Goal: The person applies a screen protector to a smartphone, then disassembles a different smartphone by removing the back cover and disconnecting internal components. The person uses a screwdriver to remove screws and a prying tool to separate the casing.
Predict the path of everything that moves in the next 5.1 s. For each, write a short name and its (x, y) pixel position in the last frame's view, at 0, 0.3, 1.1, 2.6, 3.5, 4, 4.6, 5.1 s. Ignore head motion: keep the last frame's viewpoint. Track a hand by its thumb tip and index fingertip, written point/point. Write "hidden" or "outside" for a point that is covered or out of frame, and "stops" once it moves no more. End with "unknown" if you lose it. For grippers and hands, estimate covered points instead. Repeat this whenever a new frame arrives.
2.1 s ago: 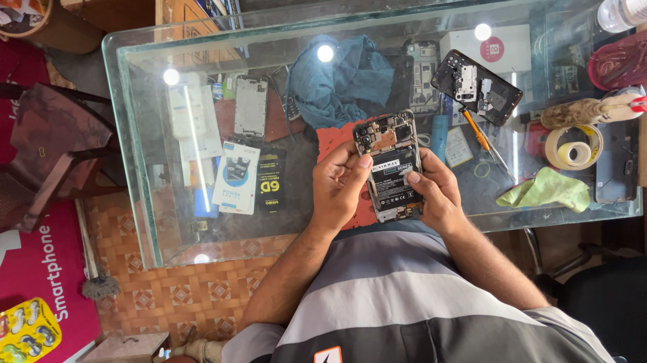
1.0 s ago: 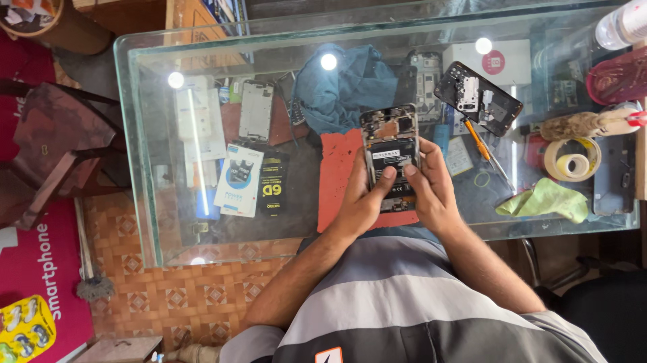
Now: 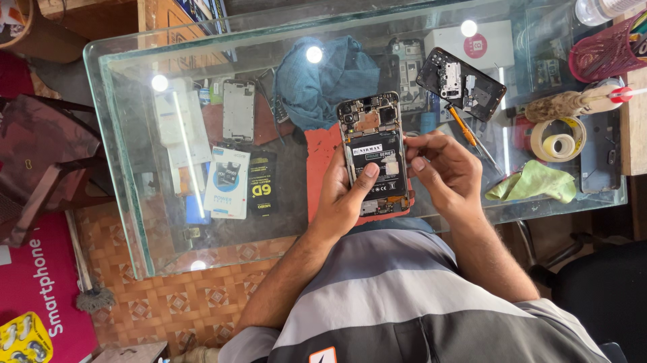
opened smartphone with exposed battery: (374, 154) (374, 154) (378, 152) (371, 169) stops
small black and silver speaker module: (469, 93) (469, 93) (469, 93) (479, 84) (495, 89) (500, 88) (507, 92) (511, 92)
left hand: (373, 167)/(374, 142) (372, 166)/(374, 138) (374, 160)/(378, 136) (360, 189)/(343, 152) (364, 191)/(344, 152) (357, 173)/(344, 148) (347, 168)/(339, 146) (348, 169)/(340, 148)
right hand: (415, 159)/(409, 142) (409, 164)/(408, 144) (405, 152)/(409, 150) (476, 102)/(487, 100) (491, 105)/(490, 105) (493, 94)/(505, 100) (509, 96)/(506, 92) (493, 98)/(498, 97)

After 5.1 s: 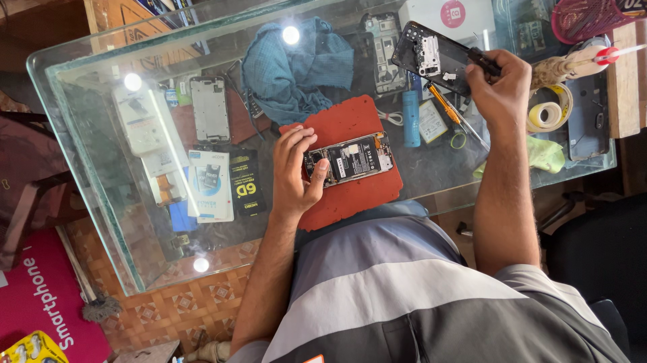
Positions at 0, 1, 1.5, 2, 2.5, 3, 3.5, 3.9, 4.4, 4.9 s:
silver and black motherboard cover plate: (429, 55) (429, 55) (429, 55) (394, 87) (358, 120) (381, 99) (366, 103) stops
small black and silver speaker module: (483, 61) (424, 117) (406, 132) stops
left hand: (326, 159)/(315, 138) (360, 184)/(342, 134) (359, 185)/(332, 131) (323, 189)/(291, 138) (331, 183)/(299, 132) (330, 175)/(300, 124) (328, 157)/(314, 132) (344, 165)/(336, 135) (348, 166)/(340, 135) (348, 158)/(341, 134)
right hand: (467, 67)/(472, 65) (428, 120)/(427, 109) (435, 83)/(451, 68) (437, 37)/(445, 34) (366, 113)/(360, 106) (397, 93)/(400, 82) (371, 144)/(375, 114) (356, 156)/(356, 139) (358, 154)/(357, 143) (360, 150)/(361, 144)

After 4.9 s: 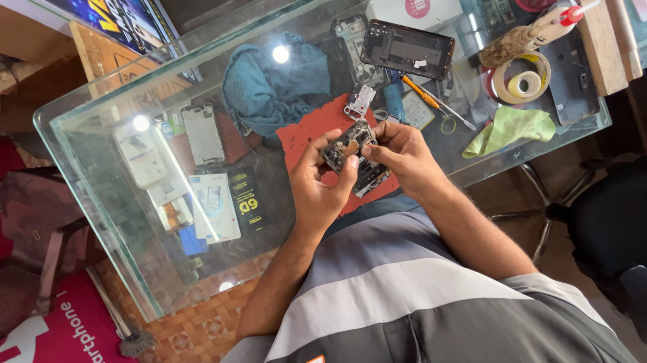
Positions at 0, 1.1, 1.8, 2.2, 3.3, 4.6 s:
opened smartphone with exposed battery: (357, 158) (332, 173) (338, 163) (333, 157) (351, 170) (343, 170)
silver and black motherboard cover plate: (360, 102) (360, 102) (335, 132) (318, 150) (328, 162) (319, 161)
left hand: (353, 159)/(344, 136) (319, 151)/(320, 141) (291, 156)/(309, 134) (288, 162)/(315, 135) (331, 162)/(334, 147) (328, 154)/(327, 145)
right hand: (365, 149)/(365, 143) (425, 113)/(431, 106) (343, 154)/(345, 124) (326, 173)/(326, 143) (348, 149)/(349, 144) (344, 150)/(346, 144)

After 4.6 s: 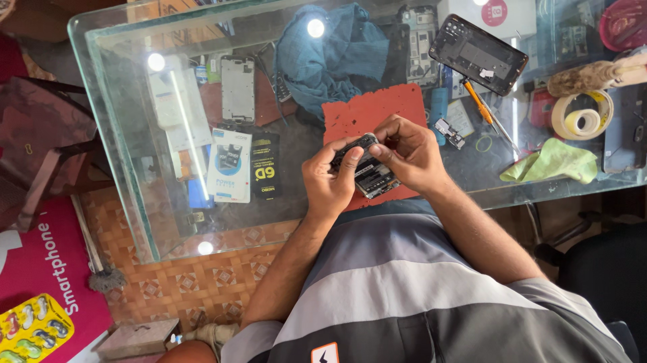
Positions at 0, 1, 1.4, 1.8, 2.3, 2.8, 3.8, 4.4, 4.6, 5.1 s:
opened smartphone with exposed battery: (368, 167) (364, 162) (365, 164) (369, 166) (379, 162) (382, 155) (396, 165) (400, 162) (399, 158) (402, 146)
silver and black motherboard cover plate: (355, 152) (362, 136) (363, 140) (361, 141) (356, 144) (349, 154) (362, 163) (367, 160) (366, 155) (370, 144)
orange screwdriver: (480, 105) (480, 105) (480, 105) (480, 105) (480, 105) (491, 96) (521, 79) (511, 70) (453, 113) (395, 180)
left hand: (358, 148)/(357, 138) (342, 150)/(346, 138) (342, 147)/(346, 134) (343, 140)/(350, 131) (347, 147)/(346, 133) (352, 161)/(341, 129) (374, 190)/(354, 140) (378, 188)/(358, 136) (380, 180)/(368, 152) (378, 195)/(376, 191)
right hand: (373, 148)/(376, 142) (381, 131)/(379, 125) (380, 135)/(380, 130) (377, 134)/(376, 130) (368, 140)/(363, 129) (481, 113)/(490, 96) (510, 84)/(515, 79) (512, 78)/(520, 77) (446, 129)/(452, 131) (390, 189)/(401, 189)

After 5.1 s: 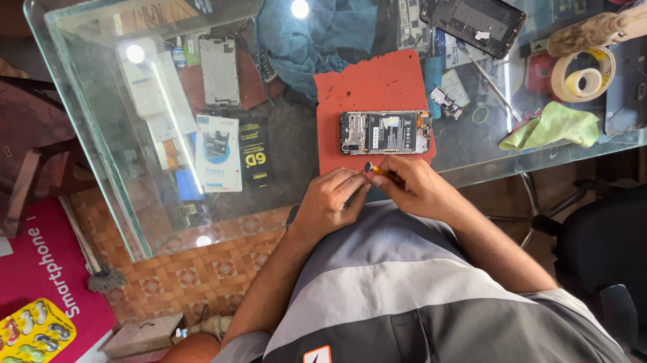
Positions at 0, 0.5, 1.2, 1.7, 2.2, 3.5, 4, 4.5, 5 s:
orange screwdriver: (380, 171) (402, 167) (389, 174) (379, 149) (375, 149) (366, 152) (368, 160) (408, 111) (510, 30)
left hand: (365, 187)/(362, 183) (363, 176)/(359, 168) (362, 169)/(358, 163) (343, 167)/(357, 150) (349, 158)/(356, 141) (355, 149)/(355, 134) (353, 153)/(351, 137) (354, 153)/(351, 138) (360, 153)/(358, 137)
right hand: (376, 179)/(388, 179) (394, 171)/(432, 164) (382, 176)/(404, 170) (383, 151)/(393, 149) (377, 156)/(386, 148) (364, 164)/(378, 153) (358, 160)/(381, 151) (416, 119)/(441, 95) (499, 37)/(506, 33)

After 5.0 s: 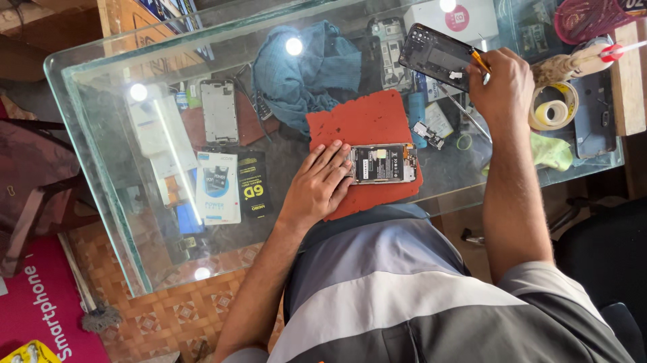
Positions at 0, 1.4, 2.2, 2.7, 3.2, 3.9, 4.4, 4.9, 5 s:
silver and black motherboard cover plate: hidden (345, 167) (345, 167) (345, 167) (345, 167) (357, 163) stops
orange screwdriver: (482, 64) (380, 102) (401, 159) (392, 165) (376, 174) (373, 143) (372, 148) (372, 153) (372, 154)
left hand: (351, 177)/(348, 162) (340, 141)/(337, 136) (348, 165)/(333, 155) (354, 169)/(332, 158) (353, 167)/(333, 155) (347, 162)/(339, 139) (346, 171)/(343, 142) stops
right hand: (474, 69)/(480, 66) (386, 117)/(376, 110) (391, 162)/(432, 157) (382, 169)/(421, 172) (368, 175)/(395, 179) (375, 146)/(389, 144) (375, 151)/(386, 147) stops

